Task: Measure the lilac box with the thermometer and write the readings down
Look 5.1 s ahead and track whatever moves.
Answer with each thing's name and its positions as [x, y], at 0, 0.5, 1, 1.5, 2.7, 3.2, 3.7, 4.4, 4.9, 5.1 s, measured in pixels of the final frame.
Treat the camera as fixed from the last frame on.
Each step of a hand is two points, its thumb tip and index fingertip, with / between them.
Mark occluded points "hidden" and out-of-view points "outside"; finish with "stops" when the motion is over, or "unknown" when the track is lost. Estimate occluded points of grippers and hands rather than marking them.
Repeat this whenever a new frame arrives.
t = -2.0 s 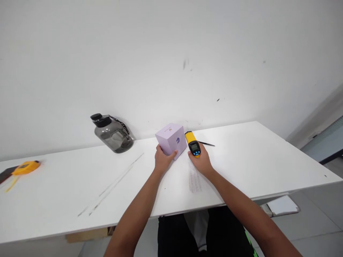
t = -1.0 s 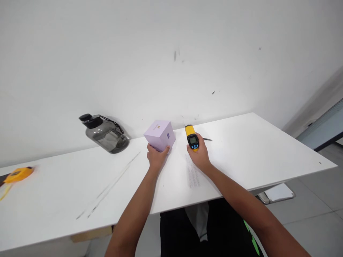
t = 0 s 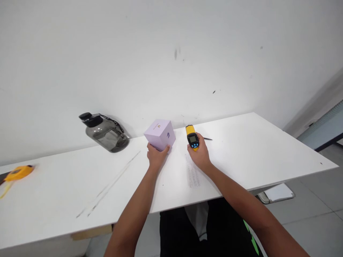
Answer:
yellow and black infrared thermometer: [192, 138] [192, 139] [182, 153] [181, 169] [175, 163] stops
black pen: [207, 138] [207, 138] [207, 138] [196, 136] [204, 149] stops
left hand: [168, 145]/[152, 142] [168, 146]/[150, 140] [177, 152]/[172, 140] [175, 163]/[181, 156] [167, 159]/[181, 148] [188, 162]/[190, 160] [191, 167]/[190, 169] stops
right hand: [189, 146]/[195, 133] [189, 147]/[194, 133] [178, 153]/[177, 154] [201, 135]/[200, 134] [192, 150]/[191, 151] [190, 151]/[194, 157] [190, 151]/[194, 157] [191, 150]/[194, 157] [191, 150]/[196, 156] [191, 150]/[197, 156]

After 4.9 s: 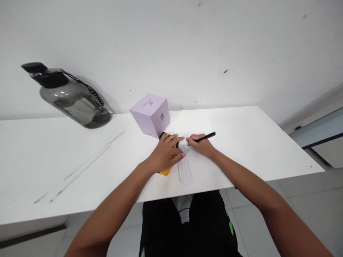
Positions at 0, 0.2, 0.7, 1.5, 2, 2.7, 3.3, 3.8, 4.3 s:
yellow and black infrared thermometer: [168, 152] [168, 152] [168, 152] [168, 152] [168, 152] [163, 161] [190, 136] [180, 132] [201, 127]
black pen: [202, 138] [202, 139] [206, 135] [204, 141] [197, 130] [205, 127] stops
left hand: [184, 155]/[180, 160] [184, 155]/[181, 160] [184, 154]/[187, 146] [162, 130]/[132, 116] [161, 129]/[137, 117] [156, 127]/[128, 114] [175, 151]/[175, 137] [181, 150]/[176, 149] unknown
right hand: [187, 139]/[191, 146] [187, 138]/[193, 146] [190, 132]/[189, 141] [206, 132]/[199, 126] [208, 126]/[209, 122] [168, 144]/[172, 140] [183, 135]/[191, 125] [184, 143]/[168, 133] [182, 130]/[184, 128]

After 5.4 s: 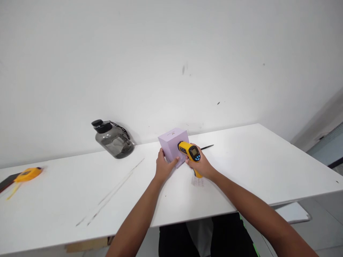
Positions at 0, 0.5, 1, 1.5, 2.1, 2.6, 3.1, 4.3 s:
lilac cube box: [174, 146] [174, 146] [166, 142] stops
yellow and black infrared thermometer: [191, 155] [191, 154] [193, 153] [192, 151] [184, 156] [184, 156] [179, 152] [179, 153]
black pen: [206, 147] [206, 147] [206, 147] [206, 147] [206, 147] [206, 147] [201, 150] [200, 150]
left hand: [178, 157]/[169, 149] [178, 157]/[168, 148] [173, 154]/[157, 147] [170, 155]/[154, 147] [180, 162]/[185, 167] [192, 172]/[191, 166] [188, 167]/[185, 162] [187, 167]/[186, 165]
right hand: [186, 160]/[189, 144] [186, 160]/[189, 145] [187, 156]/[192, 143] [186, 158]/[192, 144] [179, 168]/[182, 148] [183, 170]/[185, 146] [194, 153]/[187, 149] [202, 150]/[201, 151]

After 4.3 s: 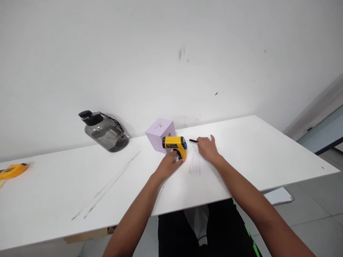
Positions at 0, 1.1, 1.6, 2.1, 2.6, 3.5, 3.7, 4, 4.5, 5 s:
black pen: [197, 141] [209, 148] [205, 148] [204, 150] [205, 150] [205, 151] [205, 151] [206, 150] [207, 146] [210, 145]
left hand: [184, 159]/[183, 157] [212, 199]/[212, 183] [207, 188]/[208, 170] [207, 188]/[208, 171] [207, 188]/[209, 170] [207, 189]/[207, 170] [207, 189]/[207, 171] [207, 189]/[208, 171] [205, 184]/[205, 176] [184, 155]/[176, 166]
right hand: [199, 142]/[198, 143] [198, 144]/[197, 146] [194, 148]/[198, 157] [194, 153]/[197, 161] [194, 152]/[197, 160] [195, 152]/[197, 160] [195, 152]/[197, 160] [195, 151]/[198, 160] [197, 147]/[199, 155] [199, 143]/[200, 152]

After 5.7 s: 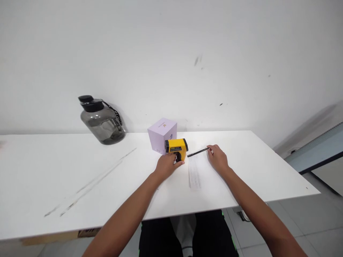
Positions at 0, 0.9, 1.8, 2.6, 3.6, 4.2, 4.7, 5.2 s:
lilac cube box: [162, 134] [162, 134] [162, 134] [170, 139] [170, 139] [161, 133] stops
yellow and black infrared thermometer: [178, 148] [179, 149] [195, 147] [189, 150] [189, 151] [204, 140] stops
black pen: [199, 151] [195, 146] [214, 148] stops
left hand: [183, 161]/[177, 161] [183, 161]/[179, 159] [168, 146]/[151, 137] [174, 149]/[162, 142] [174, 148]/[163, 141] [168, 144]/[151, 138] stops
right hand: [209, 150]/[206, 147] [198, 155]/[198, 147] [189, 148]/[191, 147] [184, 155]/[189, 145] [185, 156]/[189, 143] [197, 145]/[207, 137] stops

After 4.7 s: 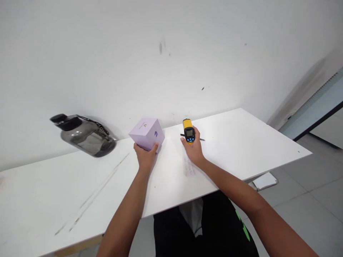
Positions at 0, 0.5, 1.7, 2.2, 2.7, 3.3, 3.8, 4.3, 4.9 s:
yellow and black infrared thermometer: [189, 131] [189, 132] [188, 132] [181, 137] [168, 139] [172, 144] [172, 146] [173, 143] [173, 143]
black pen: [193, 137] [193, 137] [193, 137] [193, 137] [186, 135] [187, 122] [202, 143] [199, 144] [196, 147]
left hand: [157, 143]/[139, 141] [157, 143]/[139, 140] [158, 143]/[140, 141] [173, 155]/[154, 142] [176, 154]/[168, 145] [176, 154]/[173, 152] [177, 154]/[172, 146] [184, 163]/[184, 157] [185, 163]/[184, 157]
right hand: [182, 138]/[191, 127] [182, 138]/[191, 126] [181, 139]/[191, 127] [181, 139]/[184, 129] [186, 133]/[185, 129] [194, 129]/[192, 132] [191, 140]/[191, 145] [188, 139]/[187, 150] [186, 149]/[190, 155]

